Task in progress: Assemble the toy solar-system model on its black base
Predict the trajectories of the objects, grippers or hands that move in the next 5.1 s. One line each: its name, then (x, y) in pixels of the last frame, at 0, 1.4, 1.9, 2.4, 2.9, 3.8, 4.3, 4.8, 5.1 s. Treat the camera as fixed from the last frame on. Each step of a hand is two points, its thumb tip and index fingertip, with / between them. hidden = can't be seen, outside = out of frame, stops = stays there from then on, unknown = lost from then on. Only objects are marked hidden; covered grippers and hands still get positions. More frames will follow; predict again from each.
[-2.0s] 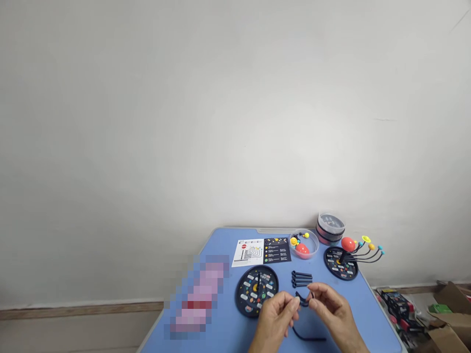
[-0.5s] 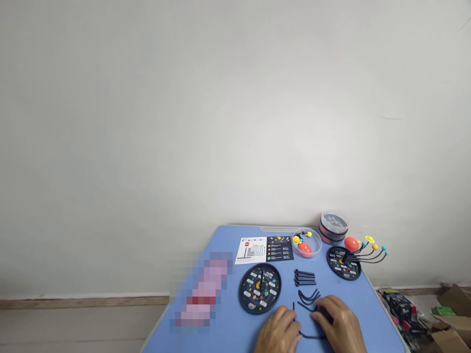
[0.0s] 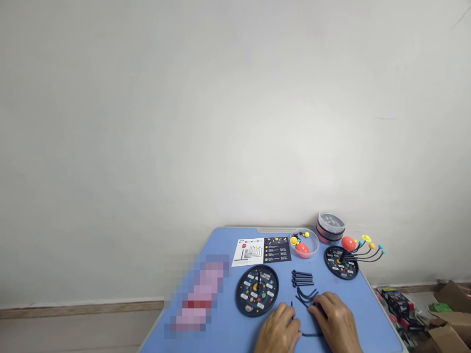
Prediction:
long curved black rod: (305, 334) (305, 334) (305, 334) (305, 334) (305, 334) (303, 334) (302, 334) (305, 327) (305, 324)
left hand: (295, 326)/(297, 334) (288, 314)/(300, 305) (283, 318)/(300, 303) (285, 320)/(300, 306) (286, 317)/(302, 300) (304, 326)/(307, 299) (287, 332)/(296, 322) (294, 331)/(301, 323) (292, 325)/(301, 313)
right hand: (312, 306)/(313, 308) (312, 300)/(301, 296) (316, 296)/(304, 294) (308, 308)/(300, 296) (314, 301)/(304, 293) (308, 337)/(302, 296) (315, 332)/(311, 332) (310, 323)/(316, 335) (322, 320)/(314, 327)

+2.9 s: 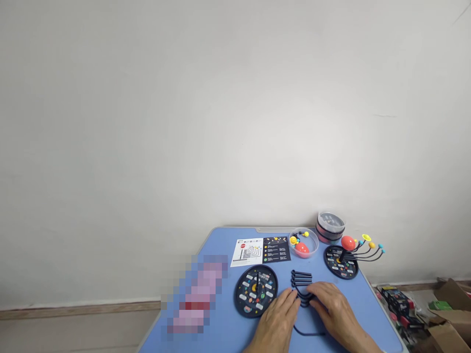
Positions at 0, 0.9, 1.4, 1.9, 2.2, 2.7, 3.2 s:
long curved black rod: (304, 334) (302, 335) (301, 335) (304, 328) (304, 325) (307, 264) (304, 265)
left hand: (285, 318)/(301, 301) (304, 327)/(306, 299) (286, 333)/(295, 323) (293, 332)/(301, 324) (291, 326)/(300, 314) (295, 270)/(302, 258) (289, 273)/(297, 263)
right hand: (313, 301)/(303, 294) (307, 338)/(301, 296) (314, 333)/(310, 333) (310, 324)/(315, 336) (321, 320)/(313, 328) (316, 273)/(310, 274) (316, 271)/(308, 272)

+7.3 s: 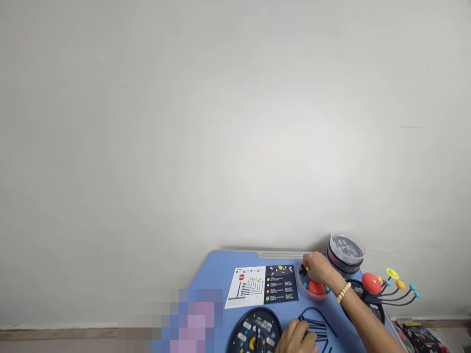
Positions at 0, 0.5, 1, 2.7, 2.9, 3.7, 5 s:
short curved black rod: hidden hidden (308, 264) hidden outside outside outside
right hand: (304, 273)/(305, 267) (302, 272)/(304, 265) (318, 268)/(311, 269) unknown

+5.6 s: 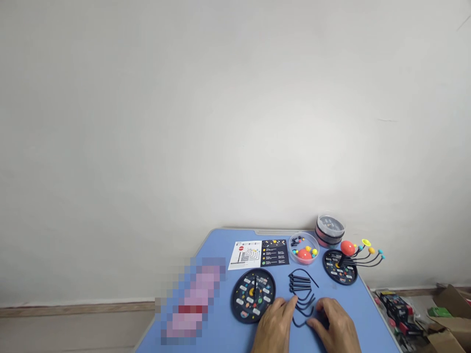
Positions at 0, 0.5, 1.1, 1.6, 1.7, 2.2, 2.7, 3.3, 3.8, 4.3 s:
curved black rod: (303, 299) (303, 299) (303, 299) (303, 299) (303, 299) (303, 299) (306, 298) hidden hidden (304, 312)
curved black rod: (304, 306) (304, 306) (304, 306) (304, 306) (304, 306) (304, 306) (308, 304) hidden hidden (305, 317)
curved black rod: (305, 315) (305, 312) (304, 312) (302, 314) (302, 315) (306, 313) (324, 302) (299, 297) (298, 298) (302, 302)
left hand: (284, 317)/(299, 299) (284, 316)/(299, 298) (281, 314)/(296, 297) (282, 317)/(298, 300) (282, 316)/(298, 300) (283, 315)/(297, 309) (308, 327)/(307, 304) (303, 339)/(307, 312) (305, 344)/(305, 316) (294, 334)/(301, 317)
right hand: (310, 316)/(317, 314) (311, 310)/(316, 315) (317, 312)/(309, 311) (314, 314)/(309, 323) (316, 313)/(312, 326) (318, 317)/(313, 322) (338, 309)/(329, 315) (309, 296)/(306, 306) (306, 295)/(306, 305) (322, 283)/(319, 295)

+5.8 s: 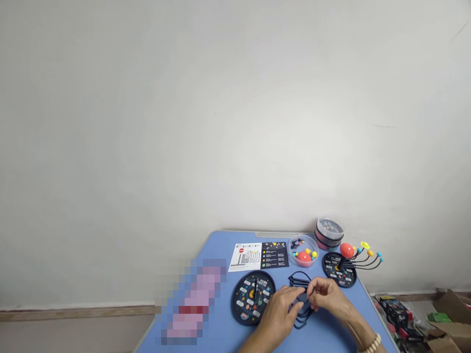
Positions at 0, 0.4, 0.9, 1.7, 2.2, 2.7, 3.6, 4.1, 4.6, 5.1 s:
left hand: (299, 303)/(309, 298) (292, 295)/(302, 300) (289, 301)/(298, 310) (289, 321)/(296, 315) (293, 317)/(299, 319) (282, 324)/(298, 312) (283, 329)/(298, 311) (284, 328)/(297, 312) (287, 331)/(298, 318) (290, 332)/(299, 320)
right hand: (309, 298)/(309, 295) (309, 300)/(307, 302) (315, 296)/(306, 300) (324, 303)/(313, 298) (320, 304)/(309, 306) (323, 316)/(303, 312) (327, 314)/(306, 307) (325, 324)/(311, 313) (326, 328)/(310, 316) (320, 333)/(309, 320)

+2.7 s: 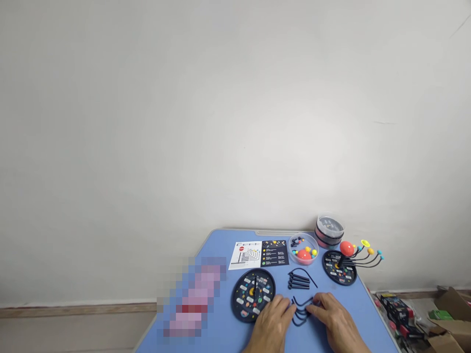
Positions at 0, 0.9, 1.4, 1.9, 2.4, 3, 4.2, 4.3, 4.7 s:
left hand: (281, 321)/(296, 310) (282, 326)/(297, 308) (283, 325)/(296, 310) (286, 328)/(297, 315) (289, 329)/(298, 318) (295, 346)/(296, 323) (296, 345)/(298, 318) (296, 349)/(297, 321) outside/(300, 324)
right hand: (322, 313)/(302, 309) (326, 312)/(305, 304) (324, 321)/(310, 310) (324, 325)/(309, 313) (319, 330)/(308, 317) (318, 325)/(305, 312) (334, 324)/(310, 307) (338, 319)/(315, 301) (326, 323)/(306, 312)

